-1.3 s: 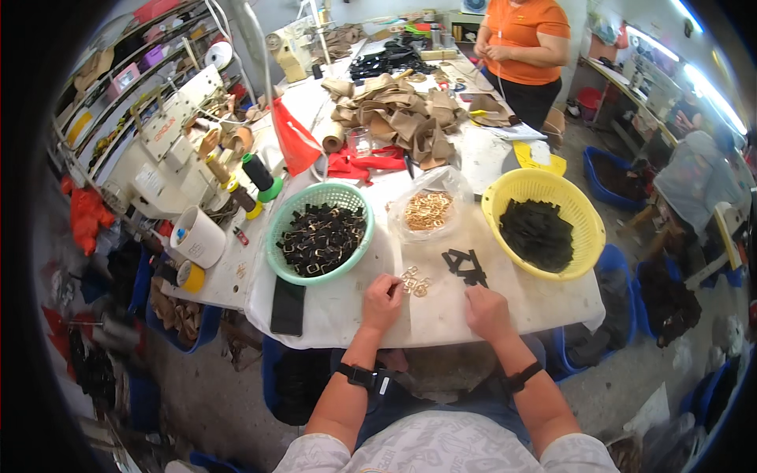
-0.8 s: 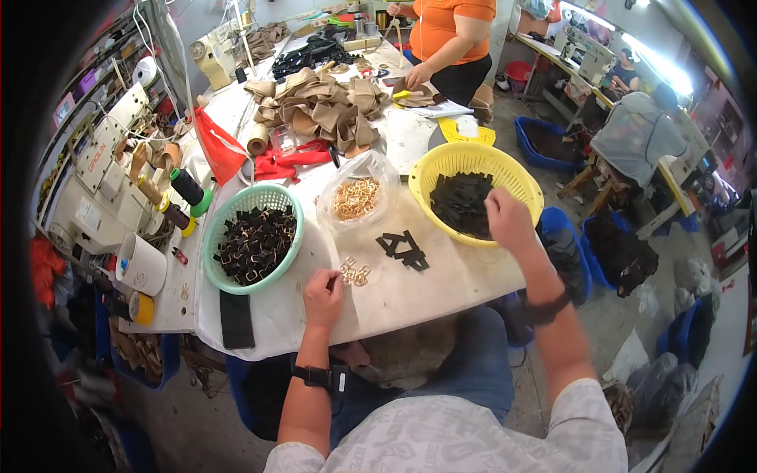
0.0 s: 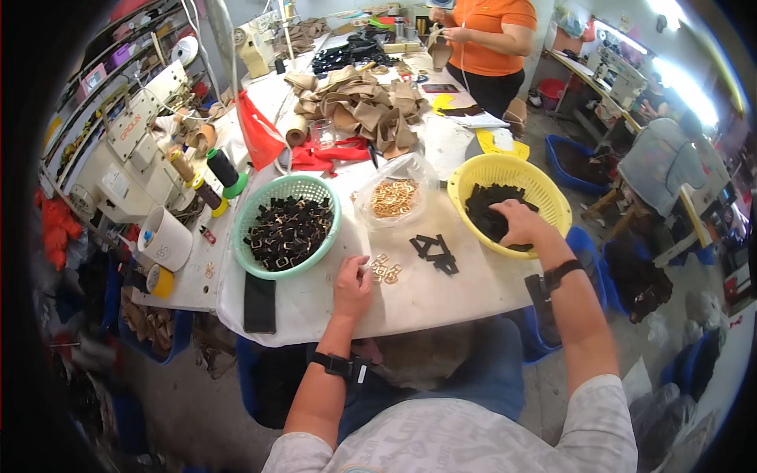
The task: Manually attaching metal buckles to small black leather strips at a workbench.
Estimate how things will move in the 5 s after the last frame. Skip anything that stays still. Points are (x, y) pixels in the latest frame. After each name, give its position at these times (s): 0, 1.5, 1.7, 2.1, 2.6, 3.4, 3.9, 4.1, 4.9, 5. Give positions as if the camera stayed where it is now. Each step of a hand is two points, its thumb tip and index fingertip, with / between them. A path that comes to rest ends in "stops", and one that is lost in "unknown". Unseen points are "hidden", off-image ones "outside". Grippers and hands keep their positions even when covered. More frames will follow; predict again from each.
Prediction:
bunch of black leather strips: hidden (528, 196) (524, 197) (525, 192) (527, 185) (432, 251) (429, 253) (429, 255) (430, 251) (433, 249)
left hand: (367, 272)/(366, 260) (368, 271)/(367, 268) (367, 271)/(367, 267) (369, 271)/(369, 267) (367, 269)/(368, 265) (368, 272)/(369, 267) (367, 271)/(368, 266) (367, 271)/(367, 267) (377, 265)/(366, 256) (378, 261)/(367, 254)
right hand: (507, 230)/(497, 214) (530, 203)/(521, 196) (525, 204)/(515, 193) (505, 228)/(496, 218) (524, 194)/(521, 185) (447, 269)/(443, 259) (425, 275)/(432, 240) (427, 276)/(435, 241) (437, 253)/(449, 234) (441, 250)/(453, 234)

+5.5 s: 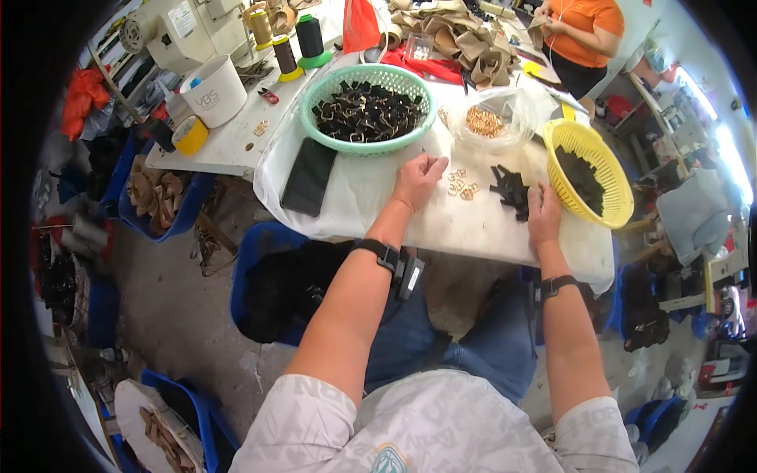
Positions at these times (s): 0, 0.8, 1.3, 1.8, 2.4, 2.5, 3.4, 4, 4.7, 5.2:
left hand: (443, 161)/(443, 168) (442, 176)/(444, 176) (424, 165)/(427, 159) (416, 160)/(417, 164) (419, 158)/(420, 165) (420, 158)/(421, 165) (430, 161)/(434, 169) (466, 198)/(474, 184) (492, 179)/(494, 168) (495, 170)/(498, 164)
right hand: (530, 191)/(539, 185) (514, 204)/(531, 184) (499, 204)/(522, 177) (492, 199)/(521, 174) (498, 196)/(521, 174) (499, 196)/(522, 174) (504, 199)/(526, 176) (495, 208)/(512, 178) (510, 196)/(519, 187) (530, 198)/(537, 187)

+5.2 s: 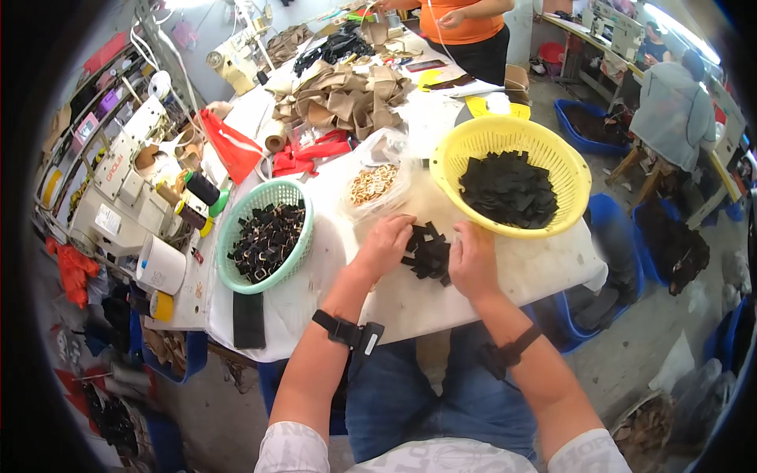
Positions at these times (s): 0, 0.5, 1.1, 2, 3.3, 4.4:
left hand: (407, 229)/(410, 217) (369, 262)/(372, 238) (358, 281)/(354, 264) (433, 333)/(446, 284) (431, 335)/(446, 292) (363, 270)/(361, 261)
right hand: (455, 240)/(457, 224) (441, 244)/(445, 222) (436, 251)/(441, 233) (410, 351)/(394, 325) (403, 353)/(391, 325) (459, 246)/(462, 245)

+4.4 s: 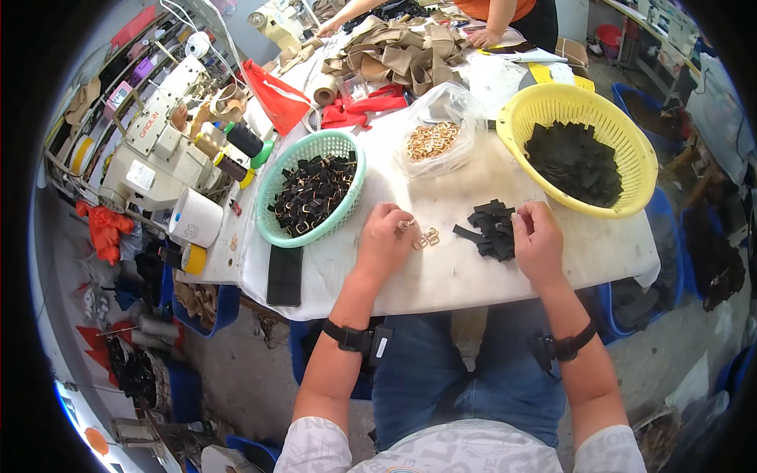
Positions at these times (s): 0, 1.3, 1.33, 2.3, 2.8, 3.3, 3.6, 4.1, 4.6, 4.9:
gold metal buckle: hidden hidden hidden (390, 218) (390, 216) (407, 233) (433, 240) (457, 251) (458, 258) (458, 259)
left hand: (413, 231)/(412, 222) (419, 250)/(418, 242) (417, 248)/(415, 241) (388, 237)/(388, 230) (386, 218)/(385, 217) (395, 234)/(401, 230) (423, 240)/(428, 241) (447, 250)/(449, 255) (447, 257)/(452, 257) (448, 258)/(451, 260)
right hand: (518, 216)/(522, 215) (514, 221)/(518, 221) (514, 221)/(518, 221) (513, 222)/(517, 223) (513, 221)/(517, 223) (514, 222)/(519, 224) (490, 239)/(494, 238) (463, 262)/(464, 241) (466, 267)/(467, 252) (465, 268)/(465, 254)

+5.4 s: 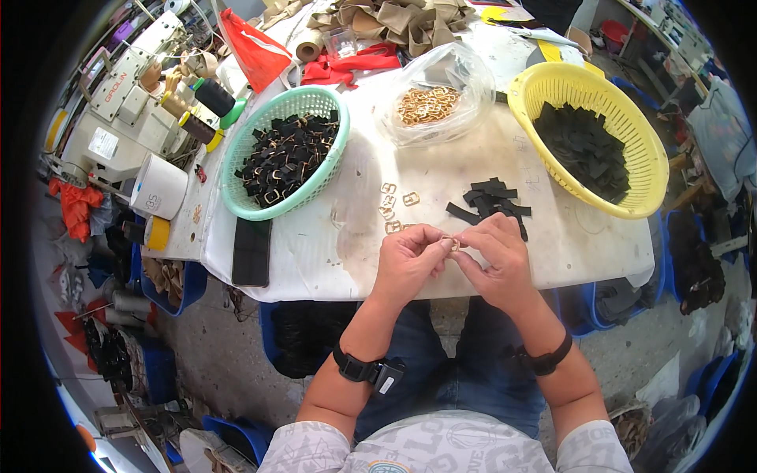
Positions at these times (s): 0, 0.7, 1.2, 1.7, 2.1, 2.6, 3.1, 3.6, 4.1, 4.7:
gold metal buckle: (453, 244) (454, 241) (421, 233) (419, 227) (415, 226) (457, 222) (460, 226) (462, 229) (468, 236) (468, 236)
small black leather strip: hidden hidden (461, 214) (461, 214) (442, 208) (487, 216) (484, 231) (486, 224) (473, 236) (477, 233)
left hand: (447, 240)/(450, 244) (445, 239)/(448, 239) (415, 230)/(419, 230) (414, 227)/(417, 226) (412, 225)/(415, 224) (447, 222)/(459, 220) (451, 224)/(459, 225) (453, 227)/(459, 228) (455, 233)/(462, 233) (454, 233)/(460, 236)
right hand: (460, 255)/(461, 240) (461, 256)/(463, 238) (516, 242)/(528, 233) (508, 234)/(513, 231) (461, 214)/(458, 207) (489, 221)/(488, 206) (481, 238)/(481, 224) (490, 229)/(487, 216) (482, 237)/(476, 230) (483, 238)/(477, 229)

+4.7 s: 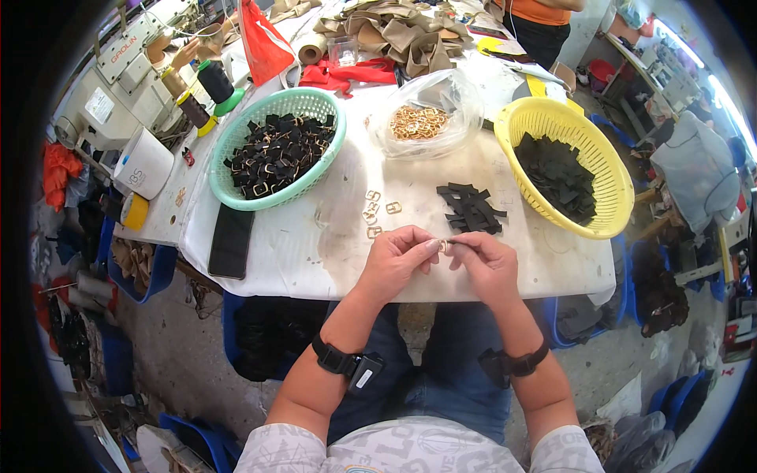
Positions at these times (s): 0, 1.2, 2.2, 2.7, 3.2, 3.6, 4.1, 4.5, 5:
right hand: (458, 249)/(453, 241) (447, 253)/(453, 250) (450, 249)/(445, 252) (447, 245)/(442, 243) (452, 247)/(446, 239) (449, 262)/(447, 244) stops

